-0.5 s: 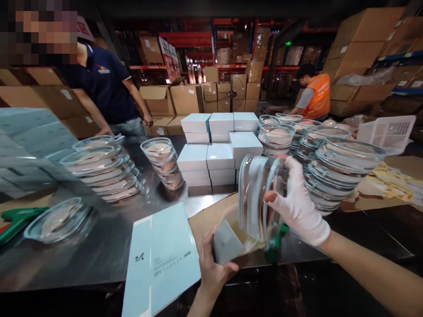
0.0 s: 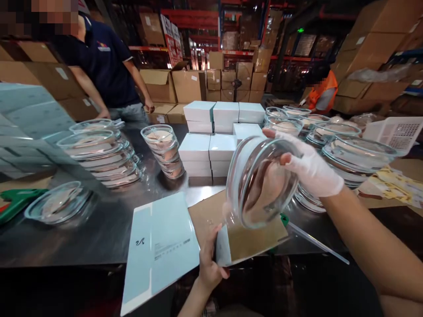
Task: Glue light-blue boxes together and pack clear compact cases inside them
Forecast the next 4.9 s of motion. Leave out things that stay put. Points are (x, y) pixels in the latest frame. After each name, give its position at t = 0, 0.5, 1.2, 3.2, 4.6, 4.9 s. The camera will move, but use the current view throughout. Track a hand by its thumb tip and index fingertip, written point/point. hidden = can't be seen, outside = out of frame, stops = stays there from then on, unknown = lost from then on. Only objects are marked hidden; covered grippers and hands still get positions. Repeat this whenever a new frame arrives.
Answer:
green hot glue gun: (284, 220) (284, 220) (284, 220) hidden (260, 211) (260, 211)
light-blue box: (251, 240) (222, 230) (231, 232) (239, 262) (221, 244) (213, 154)
clear lidded case set: (262, 181) (264, 216) hidden hidden hidden hidden
left hand: (228, 274)/(218, 228) (215, 256)/(206, 222) (214, 258)/(209, 239) (228, 247)/(223, 241) unknown
right hand: (272, 162)/(258, 138) (272, 225)/(257, 191) (246, 234)/(244, 219) unknown

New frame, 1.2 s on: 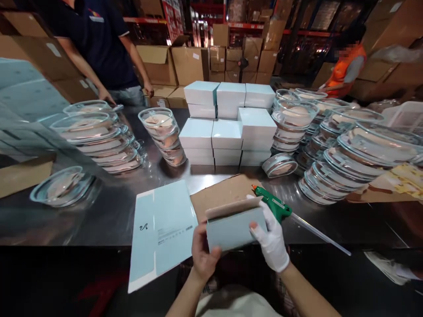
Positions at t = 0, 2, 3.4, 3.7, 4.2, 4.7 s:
light-blue box: (235, 227) (241, 255) (223, 236) (218, 141) (227, 122) (227, 121)
light-blue box: (163, 231) (163, 231) (163, 231) (163, 231) (163, 231) (214, 251)
left hand: (215, 248)/(211, 229) (230, 238)/(225, 231) unknown

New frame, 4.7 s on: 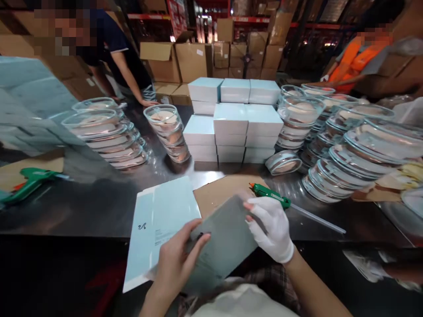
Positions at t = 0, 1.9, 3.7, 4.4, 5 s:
light-blue box: (218, 245) (236, 255) (233, 243) (234, 266) (232, 264)
left hand: (201, 237)/(197, 226) (225, 254)/(221, 241) (216, 234)/(213, 225) (216, 241)/(217, 231) (222, 236)/(222, 226)
right hand: (251, 219)/(246, 209) (280, 212)/(281, 215) (274, 200)/(275, 211) (256, 245)/(241, 230) (250, 231)/(232, 223)

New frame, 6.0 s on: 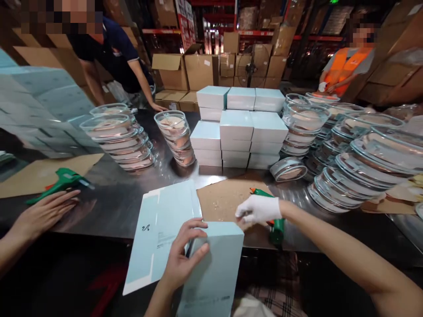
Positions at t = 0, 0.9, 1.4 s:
light-blue box: (213, 269) (160, 272) (197, 230)
left hand: (199, 241)/(199, 238) (116, 263)/(106, 267) (161, 216)/(164, 206)
right hand: (248, 216)/(239, 213) (254, 158)/(255, 161) (204, 165)/(193, 167)

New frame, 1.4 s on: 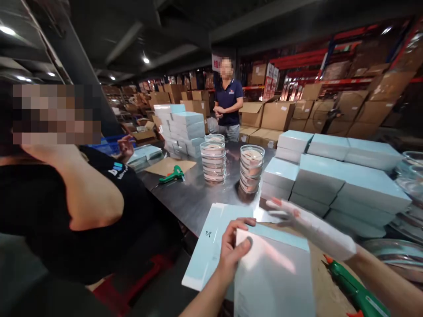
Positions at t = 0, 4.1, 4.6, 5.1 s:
light-blue box: (273, 275) (283, 267) hidden hidden
clear lidded case set: (393, 262) outside hidden hidden
left hand: (245, 240)/(243, 231) (275, 290)/(258, 248) unknown
right hand: (291, 211)/(270, 205) outside unknown

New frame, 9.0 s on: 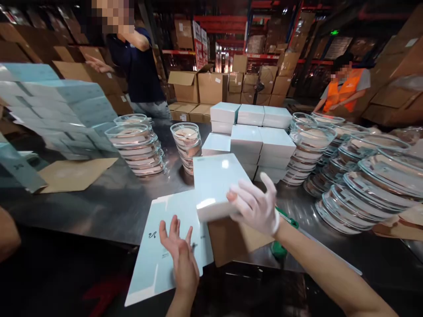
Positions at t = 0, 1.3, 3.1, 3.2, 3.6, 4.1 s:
green hot glue gun: (283, 231) (283, 231) (283, 231) (283, 231) (280, 218) (315, 225)
light-blue box: (221, 185) (217, 137) stops
light-blue box: (167, 242) (181, 229) (250, 272) (254, 269) (235, 273) (251, 272)
left hand: (177, 233)/(166, 218) (154, 215)/(152, 214) (229, 280)/(228, 253) (245, 292)/(237, 263) (223, 263)/(220, 254) (241, 249)/(238, 242)
right hand: (227, 204)/(222, 194) (256, 230)/(254, 217) (285, 264)/(275, 234) (279, 259)/(288, 240) (278, 237)/(287, 242) (293, 244)/(296, 244)

